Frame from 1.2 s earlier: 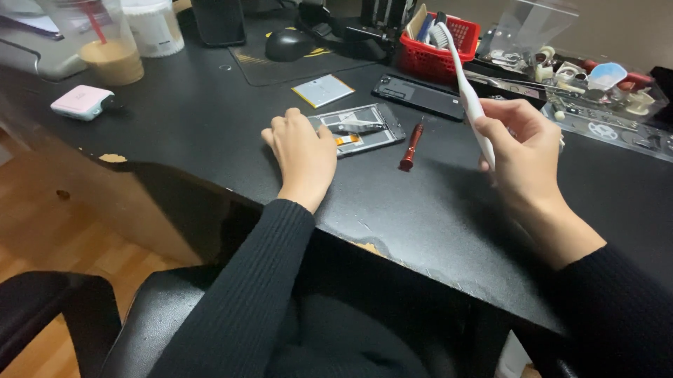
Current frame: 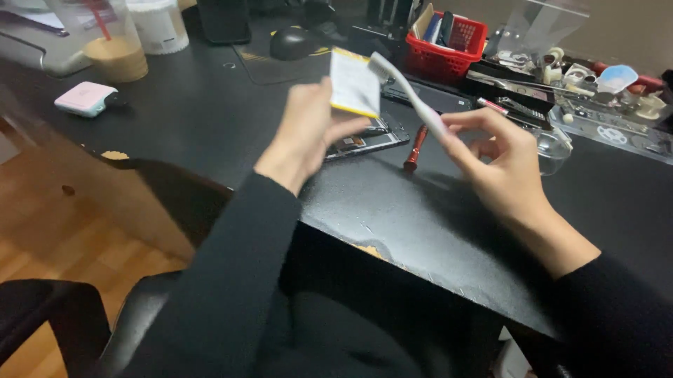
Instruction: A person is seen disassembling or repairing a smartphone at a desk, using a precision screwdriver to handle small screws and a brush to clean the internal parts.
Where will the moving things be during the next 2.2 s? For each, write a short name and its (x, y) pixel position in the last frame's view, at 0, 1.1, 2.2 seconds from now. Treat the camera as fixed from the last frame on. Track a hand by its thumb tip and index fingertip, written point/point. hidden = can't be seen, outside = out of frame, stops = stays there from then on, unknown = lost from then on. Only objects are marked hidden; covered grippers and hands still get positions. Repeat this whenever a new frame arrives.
white toothbrush: (423, 109) (458, 121) (428, 109)
silver phone battery with yellow edges: (354, 83) (309, 101) (351, 107)
left hand: (328, 77)/(340, 81) (281, 79)/(323, 92) (303, 72)/(341, 82)
right hand: (442, 136)/(442, 118) (471, 134)/(473, 136) (448, 136)/(450, 131)

